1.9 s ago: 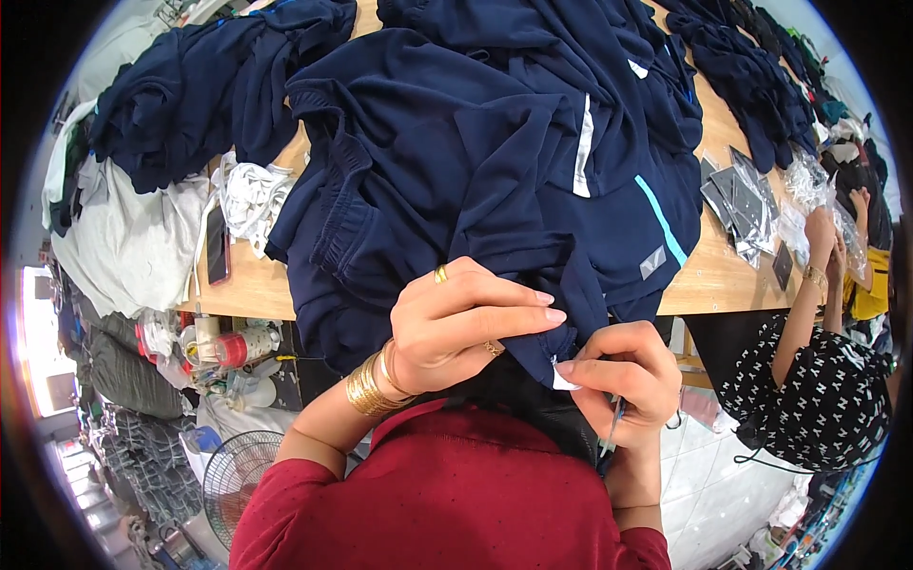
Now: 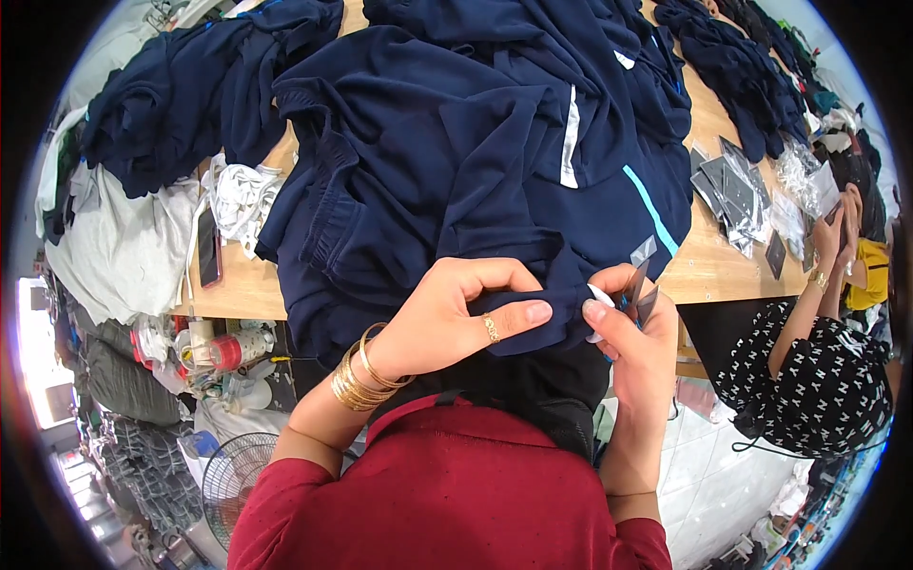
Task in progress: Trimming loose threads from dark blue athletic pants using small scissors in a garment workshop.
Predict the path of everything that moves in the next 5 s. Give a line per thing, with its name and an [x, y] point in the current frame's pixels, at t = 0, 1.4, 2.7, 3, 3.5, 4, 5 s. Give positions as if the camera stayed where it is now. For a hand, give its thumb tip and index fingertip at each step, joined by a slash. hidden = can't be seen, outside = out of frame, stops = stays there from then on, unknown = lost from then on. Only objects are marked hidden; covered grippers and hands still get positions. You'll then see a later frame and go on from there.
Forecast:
small blue-handled scissors: [632, 302] hidden [642, 299] [653, 304] [640, 305] [654, 307] [658, 305]
left hand: [542, 313]/[538, 310] [536, 287]/[535, 310] [544, 304]/[539, 315] [543, 304]/[540, 312] [537, 289]/[532, 312] [536, 295]/[521, 321] [532, 299]/[519, 324]

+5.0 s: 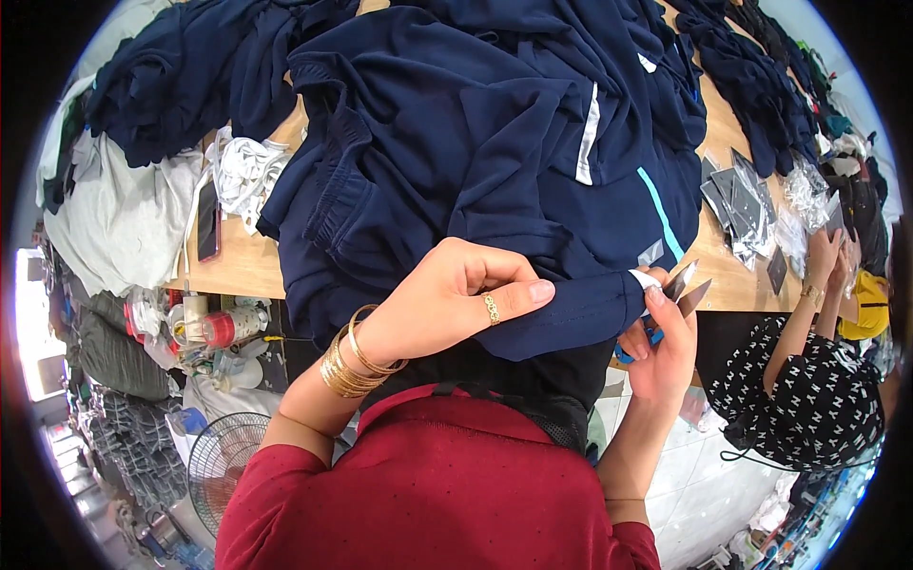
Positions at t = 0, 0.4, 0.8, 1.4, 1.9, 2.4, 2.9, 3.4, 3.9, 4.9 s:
left hand: [547, 291]/[531, 316] [545, 286]/[530, 314] [546, 289]/[538, 307] [546, 297]/[535, 313] [546, 295]/[530, 312] [545, 294]/[540, 305] [548, 285]/[532, 302] [549, 287]/[528, 309] [548, 287]/[529, 310] [544, 320]/[529, 313]

